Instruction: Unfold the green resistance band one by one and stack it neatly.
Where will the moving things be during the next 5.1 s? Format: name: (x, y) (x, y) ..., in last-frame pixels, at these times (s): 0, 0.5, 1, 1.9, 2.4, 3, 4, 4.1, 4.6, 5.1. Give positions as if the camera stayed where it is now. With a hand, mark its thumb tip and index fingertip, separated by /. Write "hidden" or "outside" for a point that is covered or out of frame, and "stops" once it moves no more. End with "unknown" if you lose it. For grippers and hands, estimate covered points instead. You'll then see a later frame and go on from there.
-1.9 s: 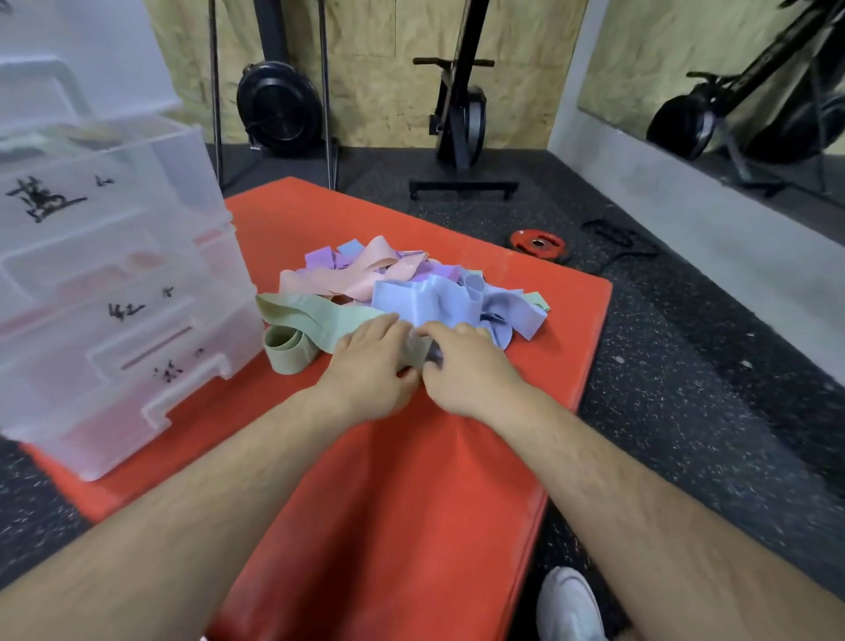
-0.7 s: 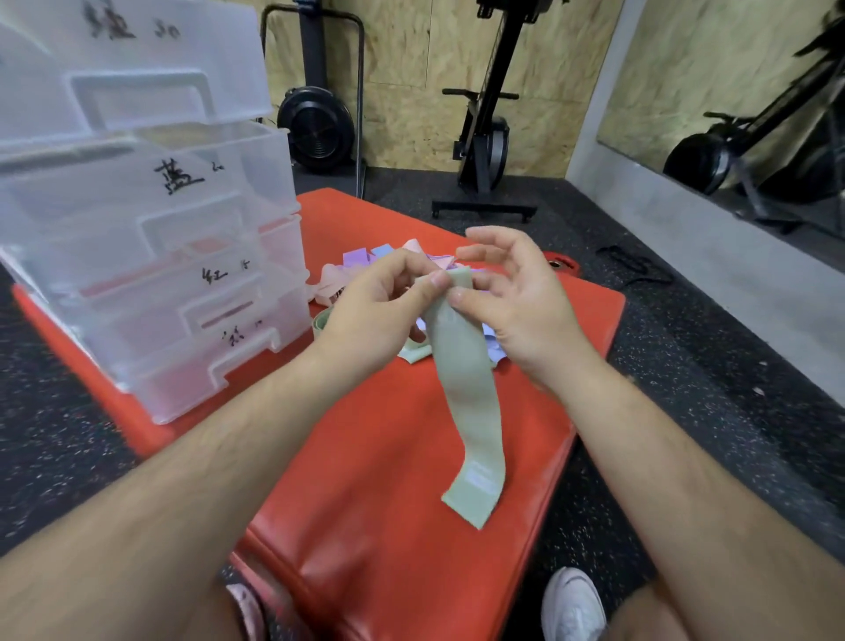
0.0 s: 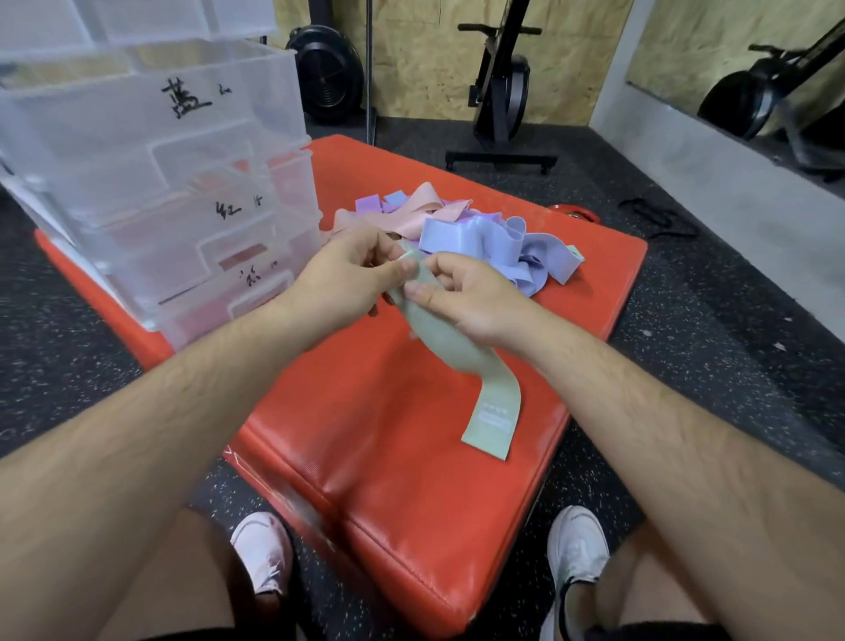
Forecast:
green resistance band: (469, 354) (419, 342) (422, 358) stops
green resistance band: hidden (436, 277) (436, 277) (436, 277) (428, 277) (429, 186) (434, 276) (437, 278) (406, 279) (434, 285)
left hand: (413, 258)/(403, 269) (314, 281)/(307, 291) (325, 342)/(311, 348) (370, 309)/(357, 315) (416, 282)/(419, 256) (435, 222)/(416, 166) (425, 242)/(428, 238) (416, 248)/(416, 246) (387, 256)/(385, 257) (328, 263)/(321, 266)
right hand: (400, 291)/(415, 294) (487, 371)/(479, 358) (524, 358)/(524, 333) (460, 326)/(454, 305) (449, 302)/(441, 288) (461, 203)/(438, 175) (436, 245)/(440, 257) (428, 246)/(428, 252) (411, 285)/(426, 286) (490, 293)/(497, 287)

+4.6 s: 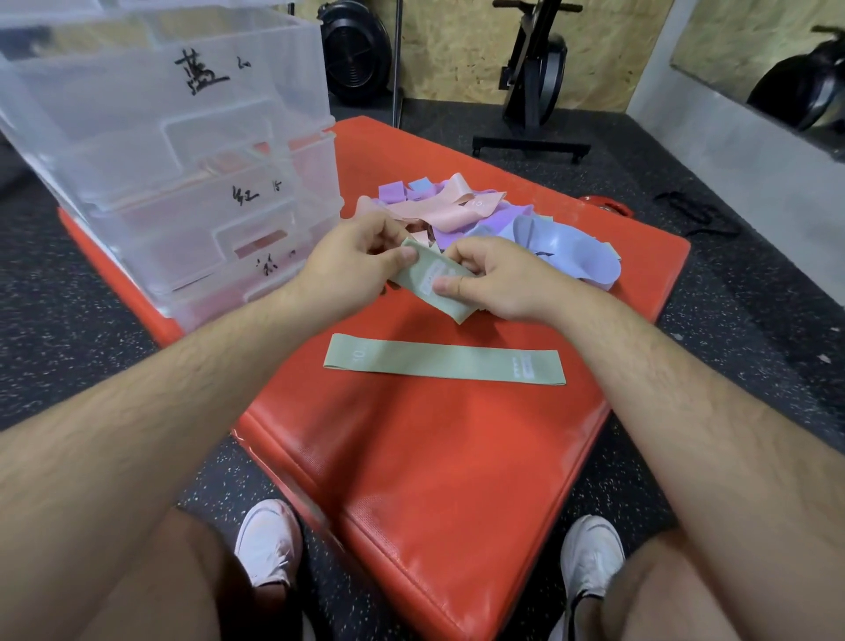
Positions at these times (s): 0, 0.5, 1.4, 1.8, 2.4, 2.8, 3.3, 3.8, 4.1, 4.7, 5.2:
green resistance band: (430, 278) (460, 284) (445, 354) (445, 356) (440, 361) stops
green resistance band: (374, 258) (374, 258) (374, 258) (374, 258) (374, 258) (376, 258) (435, 247) (417, 294) (417, 299) (432, 280) (441, 311)
left hand: (411, 251)/(409, 253) (348, 256)/(340, 259) (336, 335)/(334, 331) (340, 341)/(335, 332) (351, 299)/(359, 283) (357, 283)/(370, 280) (414, 252)/(409, 245) (423, 248)/(412, 252) (423, 262)/(409, 266) (379, 232)/(376, 237) (327, 274)/(322, 282)
right hand: (435, 283)/(451, 285) (519, 295)/(528, 288) (547, 358)/(550, 349) (543, 361)/(552, 350) (486, 317)/(502, 323) (424, 295)/(437, 302) (434, 254)/(431, 261) (432, 269)/(431, 268) (419, 282)/(421, 279) (442, 295)/(467, 300) (548, 343)/(561, 340)

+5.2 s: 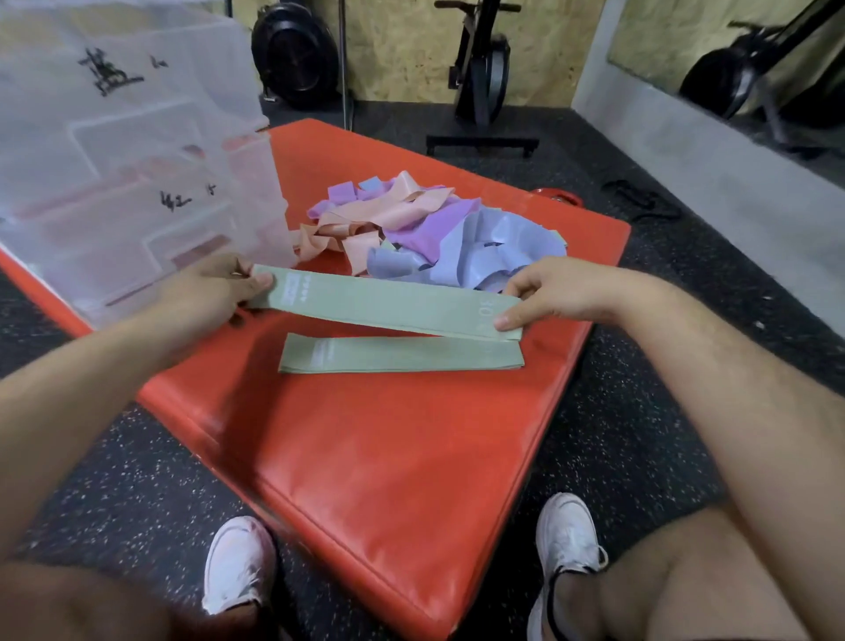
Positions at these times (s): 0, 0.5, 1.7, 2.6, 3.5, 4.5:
green resistance band: (389, 304) (402, 349) (409, 347) stops
green resistance band: hidden hidden hidden (423, 252) (404, 218) (408, 265)
left hand: (273, 277)/(267, 285) (299, 339)/(286, 337) (362, 307)/(349, 302) (412, 279)/(416, 246) (424, 188)/(420, 181) (421, 196)/(413, 211)
right hand: (497, 328)/(510, 324) (506, 350)/(512, 317) (467, 308)/(462, 312) (465, 236)/(453, 224) (467, 161)/(447, 132) (457, 198)/(465, 173)

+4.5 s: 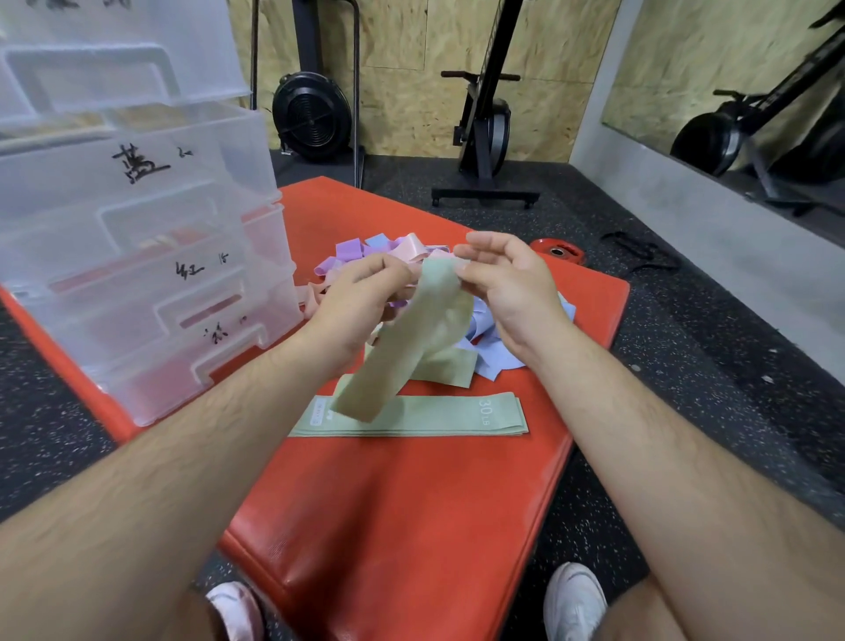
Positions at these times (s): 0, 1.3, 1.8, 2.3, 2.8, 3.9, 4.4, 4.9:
green resistance band: (409, 333) (400, 383) (384, 374) (378, 343) (386, 370) (404, 414) stops
green resistance band: (446, 366) (446, 366) (446, 366) (446, 366) (446, 366) (446, 366) (446, 366) (410, 341)
left hand: (423, 270)/(415, 283) (386, 283)/(382, 301) (349, 299)/(342, 296) (282, 297)/(277, 300) (277, 323)/(267, 324) (310, 399)/(288, 387) (354, 366)/(355, 352) (395, 343)/(390, 334)
right hand: (458, 269)/(466, 245) (411, 303)/(394, 300) (357, 321)/(369, 325) (427, 358)/(436, 353) (479, 406)/(481, 392) (501, 413)/(501, 412) (454, 374)/(445, 353) (429, 340)/(433, 343)

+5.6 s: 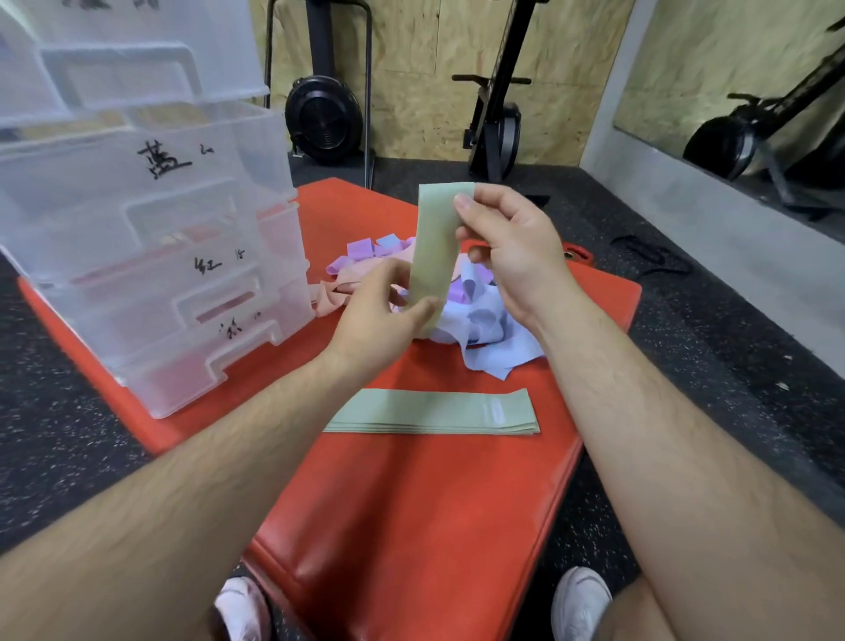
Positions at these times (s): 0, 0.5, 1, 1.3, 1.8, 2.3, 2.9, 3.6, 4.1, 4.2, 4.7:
green resistance band: (436, 251) (404, 322) (384, 315) (367, 341) (340, 354) (336, 305) (395, 316) (433, 378) (425, 393) (422, 397) (415, 416)
left hand: (434, 300)/(424, 287) (412, 270)/(395, 296) (398, 251)/(384, 284) (385, 276)/(384, 294) (365, 300)/(359, 299) (303, 250)/(297, 252) (295, 265)/(291, 266) (320, 323)/(317, 330) (318, 364)/(298, 365) (315, 368)/(297, 369) (319, 389)/(297, 388)
right hand: (460, 204)/(455, 201) (434, 259)/(440, 277) (424, 271)/(419, 268) (422, 295)/(402, 273) (370, 313)/(368, 304) (399, 331)/(404, 326) (500, 340)/(511, 332) (527, 375)/(524, 377) (530, 376)/(537, 359) (535, 380)/(534, 358) (519, 403)/(526, 387)

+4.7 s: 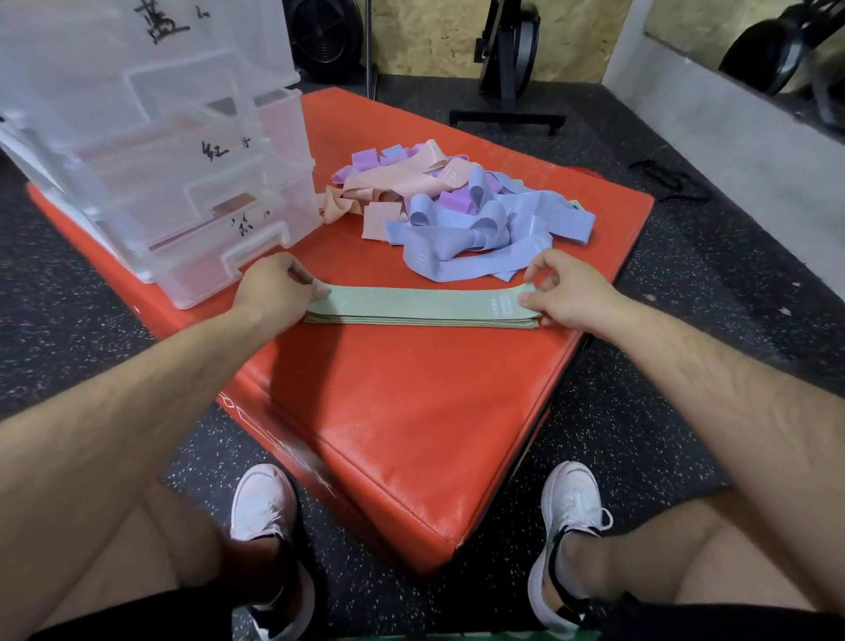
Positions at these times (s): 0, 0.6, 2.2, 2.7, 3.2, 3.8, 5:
green resistance band: (576, 205) (576, 205) (576, 205) (571, 208) (579, 137) outside (546, 73)
green resistance band: hidden hidden hidden hidden hidden (484, 71) (471, 192)
left hand: (330, 286)/(310, 284) (332, 295)/(317, 295) (552, 228)/(552, 220) (547, 217)/(545, 206) (557, 143)/(554, 149) outside outside
right hand: (521, 300)/(529, 285) (518, 308)/(517, 305) (612, 250)/(615, 208) (594, 252)/(602, 235) (585, 233)/(592, 194) (562, 136)/(575, 95) outside

